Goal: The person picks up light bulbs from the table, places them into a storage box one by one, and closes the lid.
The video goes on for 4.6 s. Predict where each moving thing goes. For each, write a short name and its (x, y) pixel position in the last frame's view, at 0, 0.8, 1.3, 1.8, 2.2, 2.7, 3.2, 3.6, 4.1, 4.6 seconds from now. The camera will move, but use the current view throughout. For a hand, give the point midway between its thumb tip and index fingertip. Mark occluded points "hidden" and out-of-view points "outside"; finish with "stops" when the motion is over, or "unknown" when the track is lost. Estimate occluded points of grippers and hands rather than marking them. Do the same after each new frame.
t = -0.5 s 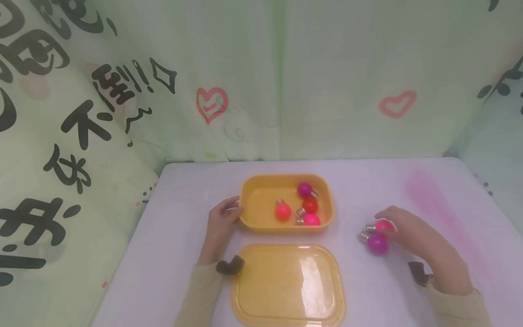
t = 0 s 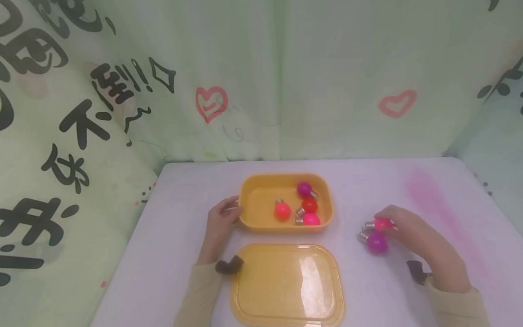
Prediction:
pink light bulb: (380, 224) (363, 210) (346, 204) (328, 201) (315, 203) (304, 206) (297, 208) (291, 207) stops
right hand: (382, 225) (364, 212) (349, 208) (334, 204) (323, 202) (307, 204) (300, 208) (296, 206) (292, 206) (291, 204)

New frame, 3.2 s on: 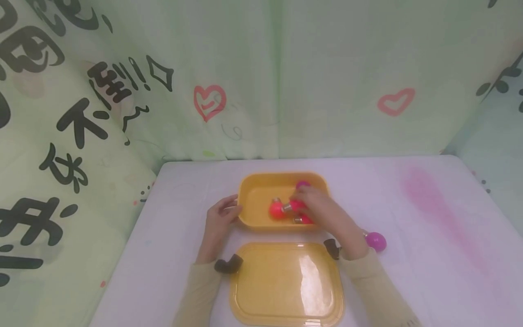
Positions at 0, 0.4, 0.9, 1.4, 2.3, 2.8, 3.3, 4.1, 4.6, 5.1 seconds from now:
pink light bulb: (296, 206) (290, 205) stops
right hand: (299, 207) (295, 205) (291, 204) (291, 203) (305, 207) (320, 210) (337, 216) (358, 225) (364, 233) (366, 236)

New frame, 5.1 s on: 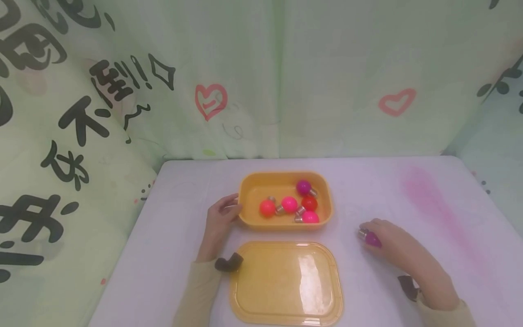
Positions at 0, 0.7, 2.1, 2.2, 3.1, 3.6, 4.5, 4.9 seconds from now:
purple light bulb: (371, 238) (361, 224) (315, 206) (312, 206) (297, 206) (293, 205) (289, 204) (289, 204)
right hand: (367, 236) (357, 222) (313, 208) (312, 208) (298, 209) (294, 208) (289, 208) (291, 205)

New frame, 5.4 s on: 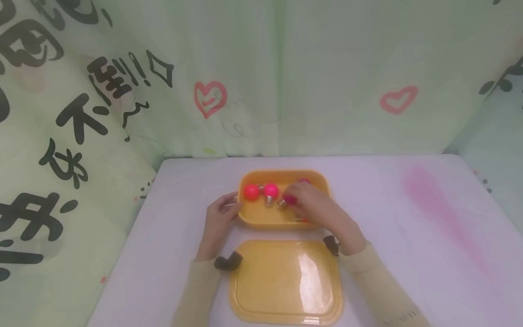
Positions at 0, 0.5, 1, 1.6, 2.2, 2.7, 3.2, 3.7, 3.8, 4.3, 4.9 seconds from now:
yellow plastic box lid: (286, 282) (286, 282) (286, 282) (286, 282) (286, 282) (286, 282) (286, 278) (286, 276) (286, 276) (286, 273) (285, 260)
left hand: (248, 198) (244, 197) (239, 203) (236, 219) (236, 233) (239, 247) (242, 252) (241, 255) (241, 255) (240, 252) (236, 238)
right hand: (293, 203) (301, 202) (316, 206) (337, 221) (337, 237) (334, 247) (335, 251) (336, 252) (336, 251) (336, 249) (338, 236)

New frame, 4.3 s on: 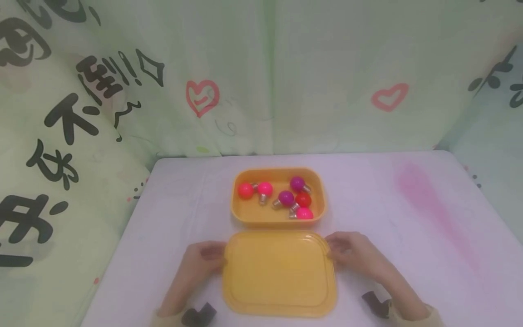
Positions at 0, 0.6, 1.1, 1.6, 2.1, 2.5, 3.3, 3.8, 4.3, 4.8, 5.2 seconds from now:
yellow plastic box lid: (279, 272) (278, 259) (279, 241) (278, 224) (277, 212) (277, 203) (278, 190) (281, 190) (281, 183) (276, 182) (275, 185)
left hand: (234, 252) (230, 238) (230, 222) (228, 205) (225, 197) (226, 189) (226, 185) (227, 185) (232, 188) stops
right hand: (330, 248) (332, 235) (335, 220) (336, 204) (336, 192) (338, 185) (343, 182) (340, 183) (339, 177) (335, 175) (331, 178)

